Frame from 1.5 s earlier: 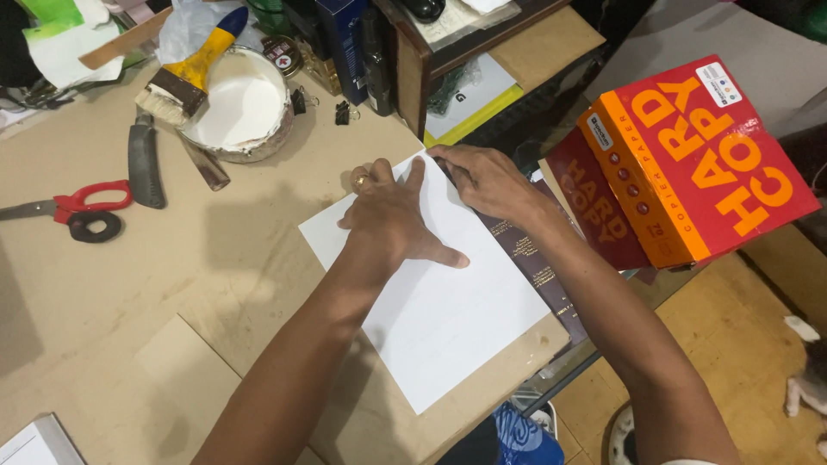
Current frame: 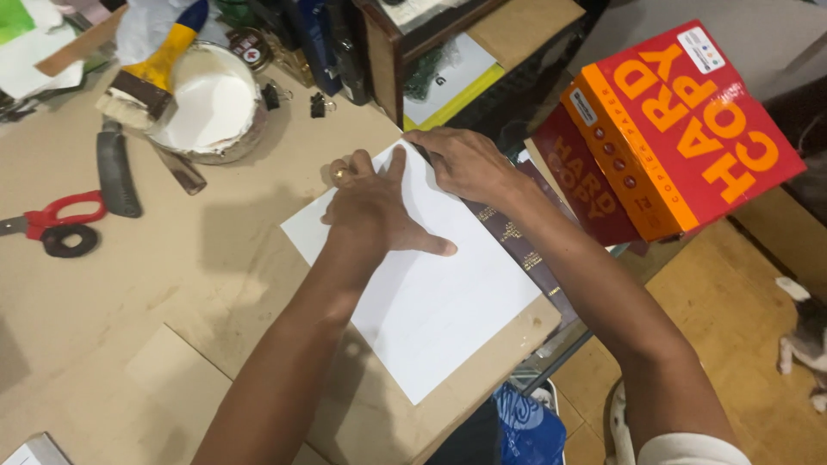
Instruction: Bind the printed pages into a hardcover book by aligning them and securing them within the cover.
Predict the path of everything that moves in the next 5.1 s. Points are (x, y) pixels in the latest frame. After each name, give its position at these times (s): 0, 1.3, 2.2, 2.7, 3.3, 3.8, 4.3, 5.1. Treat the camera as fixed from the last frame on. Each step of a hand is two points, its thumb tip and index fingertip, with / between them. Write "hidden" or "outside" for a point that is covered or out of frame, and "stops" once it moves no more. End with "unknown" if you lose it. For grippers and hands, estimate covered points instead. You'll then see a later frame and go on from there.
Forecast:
printed certification sheet with blue header: (411, 269) (409, 262) (421, 270) outside (414, 322) hidden hidden outside
open hardcover book: (32, 453) (32, 453) (32, 453) (32, 453) (32, 453) outside outside outside
left hand: (462, 259)/(399, 152) (461, 255)/(393, 166) (456, 318)/(474, 295) outside outside outside/(146, 427) outside outside
right hand: (439, 152)/(406, 135) (578, 312)/(556, 305) (616, 387)/(607, 361) (584, 400)/(664, 298) (493, 327)/(558, 271) unknown

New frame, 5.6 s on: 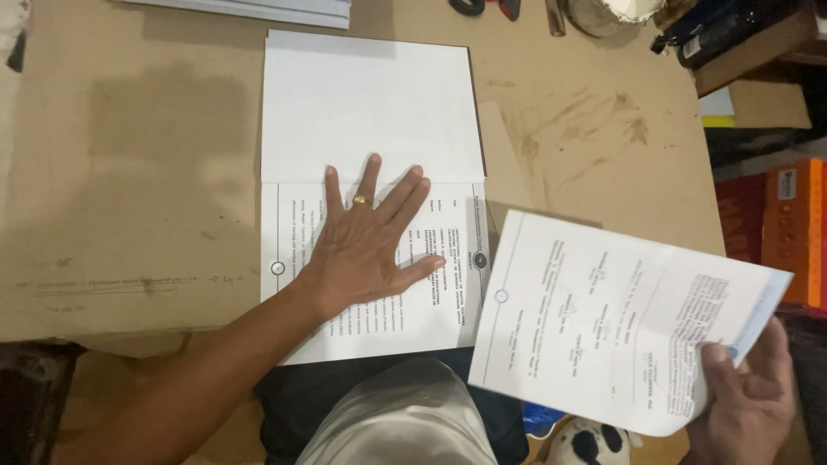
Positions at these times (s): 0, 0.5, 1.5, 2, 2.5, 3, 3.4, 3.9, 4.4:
printed certification sheet with blue header: (618, 323) (493, 329) (376, 261) (377, 263) (378, 264) (366, 269) (370, 264) (372, 257) (373, 258)
left hand: (442, 261)/(427, 180) (370, 281)/(355, 267) (265, 222)/(272, 203) (268, 223)/(274, 203) (269, 221)/(276, 201) (276, 227)/(268, 200) (281, 226)/(266, 198) (283, 222)/(265, 196) (289, 228)/(268, 201)
right hand: (707, 346)/(755, 309) (586, 326)/(619, 278) (479, 214)/(520, 179) (480, 212)/(516, 179) (478, 211)/(513, 179) (485, 213)/(517, 183) (484, 209)/(511, 186) stops

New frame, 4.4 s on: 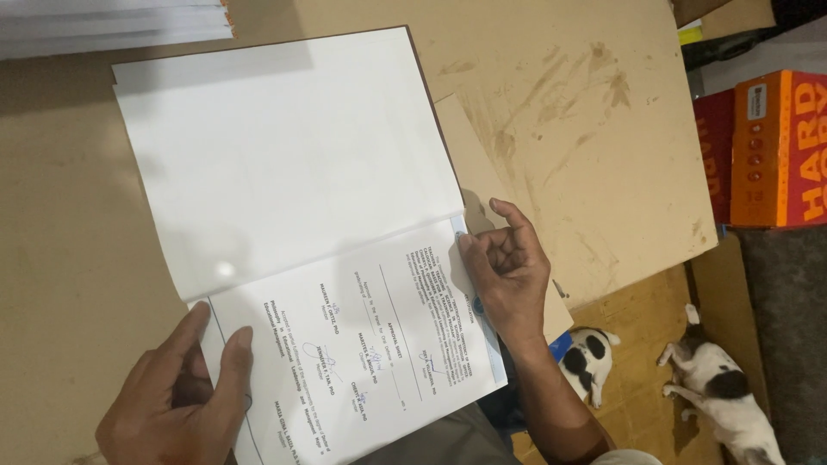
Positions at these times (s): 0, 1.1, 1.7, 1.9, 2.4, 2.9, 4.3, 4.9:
printed certification sheet with blue header: (357, 344) (351, 358) (366, 346) (358, 349) (361, 353) (355, 351) (356, 356) (353, 366)
open hardcover book: (326, 254) (326, 254) (333, 252) (328, 260) (327, 289) (330, 274) (332, 270) (322, 280)
left hand: (243, 339)/(204, 311) (353, 337)/(323, 288) (289, 346)/(230, 305) (217, 391)/(172, 353) outside outside (446, 434)/(442, 406) (467, 422)/(467, 412)
right hand: (466, 241)/(489, 203) (386, 326)/(372, 278) (457, 271)/(453, 219) (449, 275)/(450, 225) (526, 361)/(531, 333) (523, 379)/(531, 342) (520, 377)/(527, 340) (493, 405)/(522, 362)

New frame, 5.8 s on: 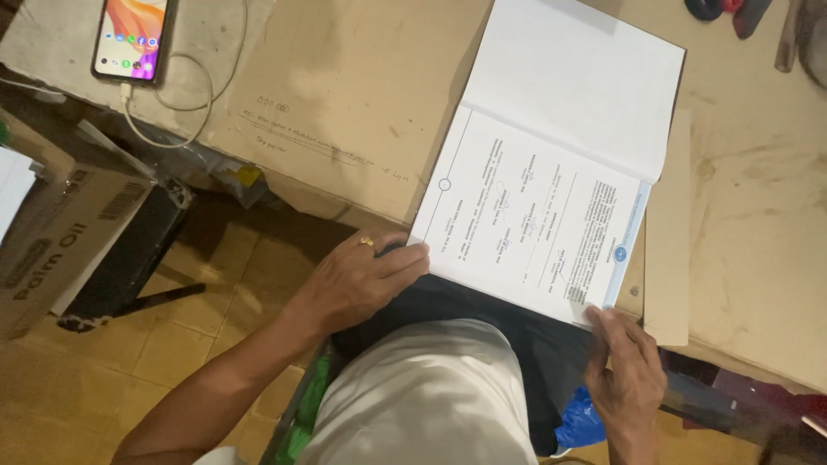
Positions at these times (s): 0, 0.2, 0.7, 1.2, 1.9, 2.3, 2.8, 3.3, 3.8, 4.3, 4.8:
open hardcover book: (558, 142) (558, 143) (559, 141) (563, 144) (583, 145) (568, 138) stops
left hand: (400, 257)/(419, 264) (405, 257)/(418, 265) (415, 279)/(408, 253) (420, 267)/(419, 257) (471, 289)/(484, 269) (476, 287)/(488, 261) (491, 286)/(490, 244) (544, 194)/(543, 163) (475, 157)/(469, 114) (473, 169)/(469, 122) (474, 169)/(469, 125)
right hand: (599, 326)/(599, 310) (603, 328)/(598, 312) (602, 329)/(605, 313) (609, 340)/(632, 325) (542, 339)/(549, 309) (555, 231)/(562, 190) (617, 216)/(640, 182) (615, 215)/(642, 182) (591, 210)/(611, 169) (554, 186)/(548, 143) (727, 234)/(747, 215)

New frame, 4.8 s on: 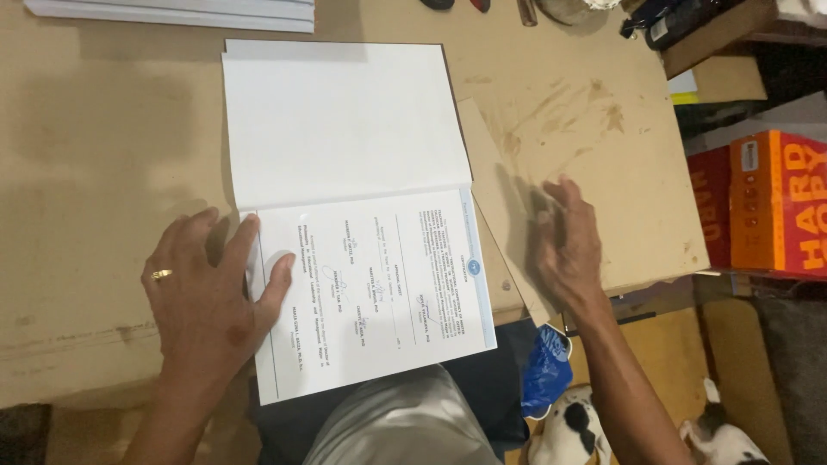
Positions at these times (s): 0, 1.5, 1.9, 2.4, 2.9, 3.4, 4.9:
printed certification sheet with blue header: (366, 291) (368, 286) (368, 288) (363, 275) (374, 284) (371, 307) (346, 291)
open hardcover book: (354, 196) (357, 194) (360, 196) (365, 199) (373, 211) (358, 223) (364, 211)
left hand: (284, 267)/(253, 227) (285, 146)/(207, 95) (347, 287)/(344, 275) (415, 372)/(419, 349) (365, 386)/(369, 378) (309, 363)/(295, 349) (252, 391)/(270, 385)
right hand: (538, 211)/(549, 182) (639, 234)/(651, 211) (568, 256)/(586, 229) (516, 291)/(525, 262) (495, 354)/(516, 333) (421, 344)/(416, 318) (663, 331)/(671, 303)

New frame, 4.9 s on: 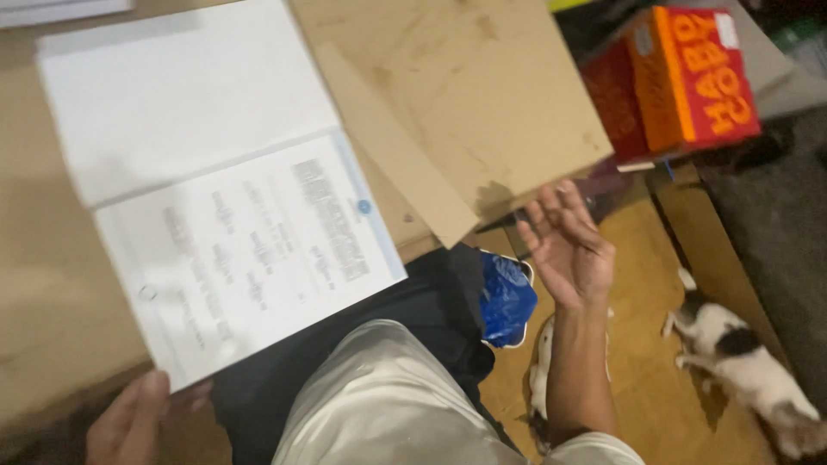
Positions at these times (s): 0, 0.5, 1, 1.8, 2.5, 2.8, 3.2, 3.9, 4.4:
printed certification sheet with blue header: (246, 256) (255, 254) (262, 252) (301, 247) (316, 204) stops
open hardcover book: (217, 165) (203, 183) (191, 198) (213, 217) (227, 217) (226, 221) (227, 219) (228, 215) (231, 214)
long cardboard strip: (394, 145) (394, 145) (394, 145) (413, 94) hidden hidden hidden hidden hidden
right hand: (563, 213)/(565, 184) (592, 190)/(596, 174) (564, 198)/(556, 188) (479, 136)/(492, 84) (434, 128)/(450, 91) (455, 157)/(461, 132) (442, 185)/(443, 160) (444, 260)/(442, 233) (447, 258)/(448, 227)

